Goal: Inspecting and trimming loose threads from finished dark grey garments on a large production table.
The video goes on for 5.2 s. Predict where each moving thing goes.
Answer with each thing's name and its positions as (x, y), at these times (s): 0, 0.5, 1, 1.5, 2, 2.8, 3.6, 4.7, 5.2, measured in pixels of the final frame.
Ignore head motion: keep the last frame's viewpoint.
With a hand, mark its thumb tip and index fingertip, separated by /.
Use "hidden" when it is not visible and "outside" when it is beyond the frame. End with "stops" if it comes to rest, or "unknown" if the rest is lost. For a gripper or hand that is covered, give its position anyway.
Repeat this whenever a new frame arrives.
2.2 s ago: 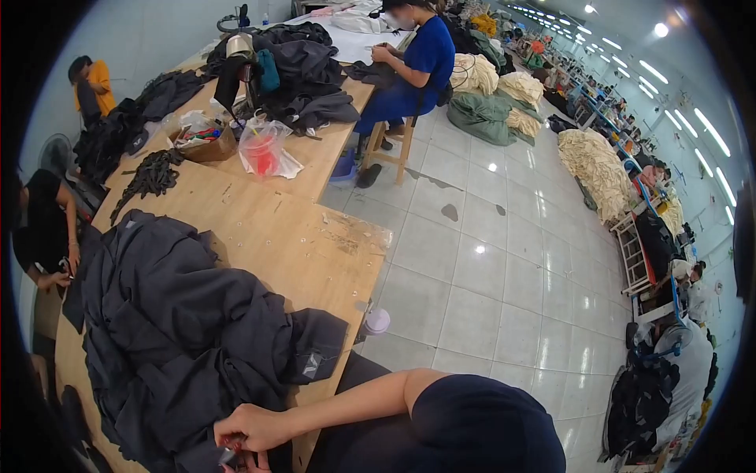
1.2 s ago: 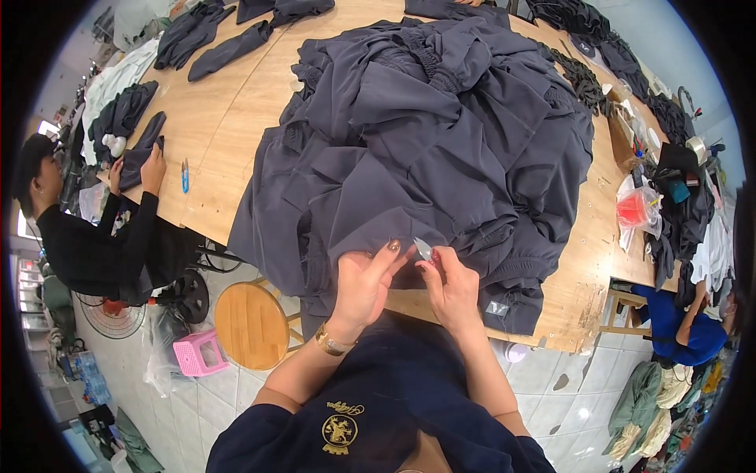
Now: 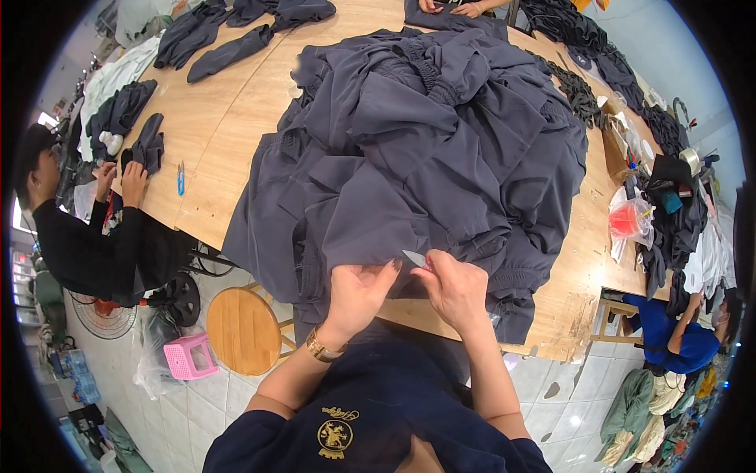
red-handled thread snips: (421, 261) (415, 261) (458, 269) (418, 265) (422, 263) (410, 275) (458, 307) (444, 258) (434, 267)
left hand: (397, 263)/(397, 247) (396, 264)/(395, 245) (397, 265)/(398, 245) (398, 267)/(398, 246) (384, 263)/(397, 251) (367, 254)/(392, 248) (398, 258)/(397, 236) (408, 264)/(411, 256) (405, 267)/(406, 256)
right hand: (413, 272)/(430, 262) (407, 273)/(427, 263) (428, 274)/(445, 257) (407, 275)/(427, 267) (414, 272)/(430, 264) (407, 269)/(420, 253) (436, 314)/(440, 276) (431, 268)/(443, 267) (427, 279)/(444, 272)

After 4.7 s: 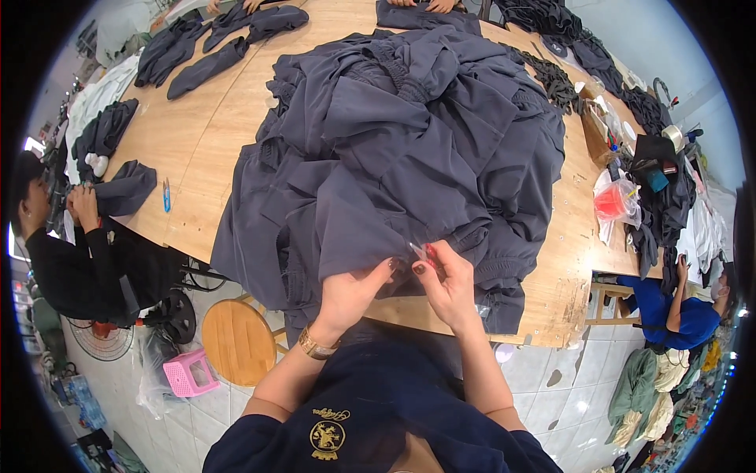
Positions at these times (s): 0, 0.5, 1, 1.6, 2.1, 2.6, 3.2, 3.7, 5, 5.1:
red-handled thread snips: (424, 253) (416, 263) (425, 256) (466, 234) (451, 235) (445, 257) (459, 221) (440, 234) (413, 255) (420, 251)
dark grey garment: (360, 228) (358, 228) (358, 227) (357, 227) (363, 233) (365, 223) (366, 220) (363, 216) (356, 212) (357, 210)
left hand: (389, 261)/(391, 254) (386, 265)/(386, 254) (386, 263)/(388, 252) (357, 269)/(358, 272) (373, 247)/(382, 215) (375, 231)/(377, 247) (380, 246)/(392, 237) (385, 241)/(390, 241) (389, 229)/(398, 237) (388, 226)/(396, 233)
right hand: (412, 264)/(425, 262) (409, 275)/(426, 267) (412, 268)/(431, 263) (424, 255)/(446, 251) (422, 259)/(437, 254) (412, 258)/(438, 250) (409, 237)/(434, 236) (430, 230)/(437, 237) (409, 267)/(429, 258) (413, 264)/(426, 257)

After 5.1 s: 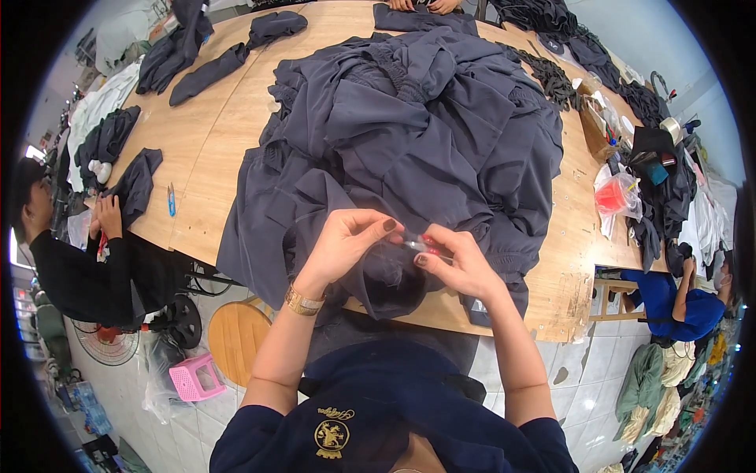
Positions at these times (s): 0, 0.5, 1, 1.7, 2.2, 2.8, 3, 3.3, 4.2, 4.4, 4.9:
red-handled thread snips: (423, 247) (428, 262) (435, 245) (398, 315) (424, 251) (411, 253) (412, 253) (433, 246) (429, 223) (414, 224) (435, 231)
dark grey garment: (360, 208) (362, 219) (370, 223) (366, 218) (363, 218) (362, 218) (361, 218) (361, 217) (363, 213) stops
left hand: (391, 222)/(399, 229) (381, 220)/(388, 214) (394, 253)/(397, 250) (366, 223)/(380, 239) (379, 233)/(389, 240) (381, 236)/(391, 240) (382, 237)/(392, 241) (380, 234)/(391, 240) (397, 254)/(396, 243) (396, 250)/(397, 238) (390, 234)/(393, 236)
right hand: (416, 259)/(429, 253) (396, 266)/(404, 247) (422, 232)/(415, 230) (392, 296)/(392, 283) (412, 261)/(431, 258) (407, 264)/(426, 257) (405, 263)/(425, 256) (413, 255)/(428, 244) (407, 228)/(410, 233) (400, 229)/(409, 235) (429, 236)/(433, 246)

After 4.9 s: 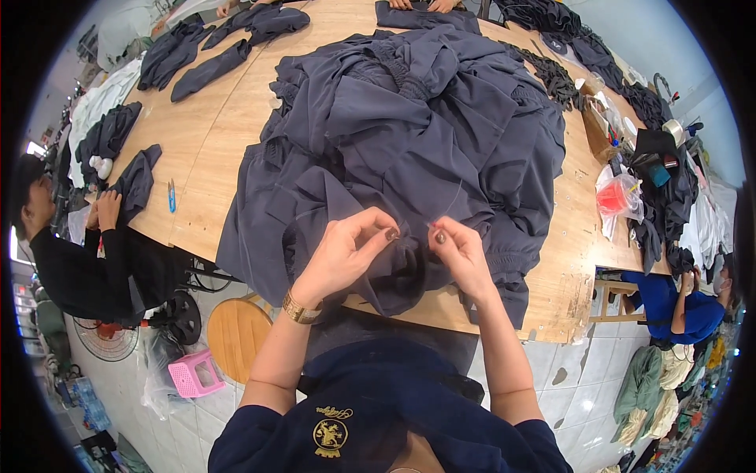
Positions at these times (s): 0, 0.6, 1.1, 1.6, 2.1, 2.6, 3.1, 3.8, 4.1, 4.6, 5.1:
red-handled thread snips: (435, 229) (414, 248) (416, 250) (438, 228) (446, 235) (460, 228) (449, 209) (441, 243) (407, 245) (419, 230) (418, 249)
dark grey garment: (360, 208) (359, 210) (359, 209) (363, 219) (361, 219) (362, 218) (360, 220) (353, 220) (354, 220) (355, 218) (343, 220)
left hand: (390, 232)/(393, 234) (392, 232)/(392, 235) (395, 233)/(393, 239) (385, 213)/(388, 220) (385, 220)/(380, 221) (380, 221)/(385, 218) (365, 252)/(379, 215) (359, 234)/(367, 210) (357, 232)/(365, 208) (360, 231)/(368, 206) (386, 239)/(403, 212)
right hand: (429, 235)/(433, 245) (416, 254)/(431, 257) (416, 256)/(433, 257) (412, 246)/(431, 240) (417, 238)/(430, 231) (430, 228)/(441, 230) (413, 233)/(432, 227) (413, 240)/(435, 238) (398, 258)/(418, 254) (404, 246)/(424, 243) (422, 248)/(407, 237)

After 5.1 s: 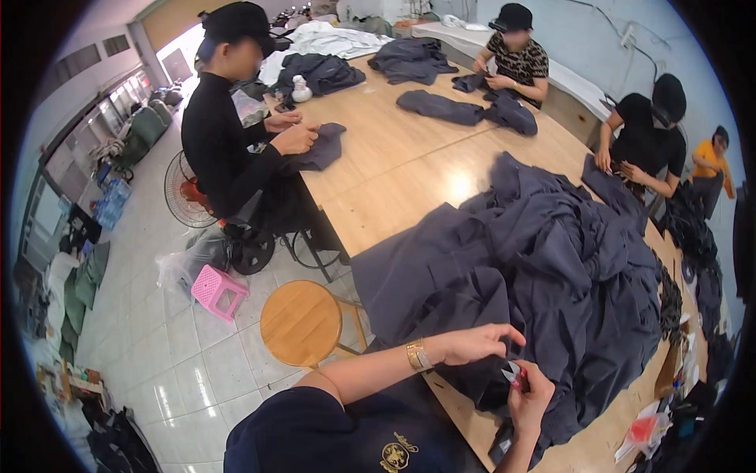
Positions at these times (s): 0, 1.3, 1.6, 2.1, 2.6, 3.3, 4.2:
red-handled thread snips: (515, 377) (508, 379) (507, 375) (508, 374) (516, 375) (517, 391) (520, 401)
dark grey garment: (484, 319) (496, 320) (496, 318) (497, 318) (499, 318) (493, 337) (502, 349)
left hand: (503, 356)/(524, 345) (496, 348)/(510, 340) (494, 351)/(509, 340) (494, 350)/(510, 339) (497, 348)/(512, 337) (494, 376)/(507, 370) (504, 395)/(508, 383)
right hand: (517, 378)/(517, 365) (499, 381)/(513, 387) (497, 379)/(514, 386) (500, 382)/(517, 385) (505, 378)/(519, 379) (509, 386)/(512, 385) (510, 401)/(506, 401)

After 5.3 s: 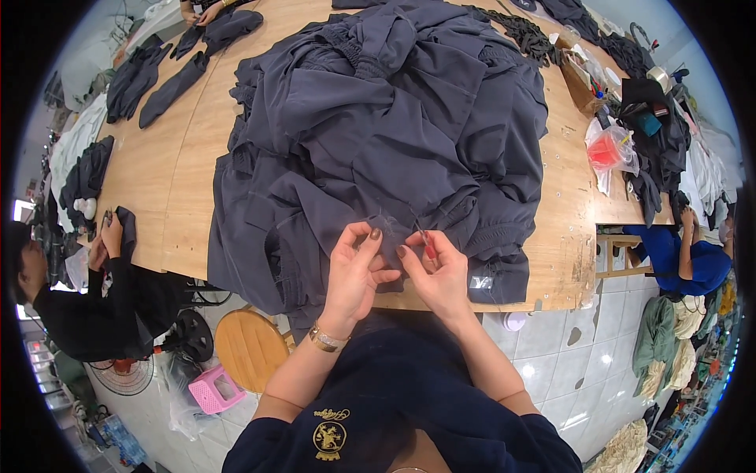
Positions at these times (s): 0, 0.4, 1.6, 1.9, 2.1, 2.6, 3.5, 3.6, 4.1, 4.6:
red-handled thread snips: (426, 242) (444, 231) (419, 251) (419, 253) (421, 252) (425, 249) (418, 247) stops
left hand: (374, 232)/(374, 228) (375, 232)/(376, 230) (377, 234)/(379, 232) (380, 234)/(380, 234) (382, 235)/(382, 235) (387, 237)/(386, 236) (392, 242)/(385, 236) stops
right hand: (403, 252)/(411, 246) (423, 235)/(422, 239) (412, 259)/(422, 263) (413, 262)/(424, 264) (414, 262)/(427, 263) (417, 258)/(431, 258) (413, 255)/(424, 260) stops

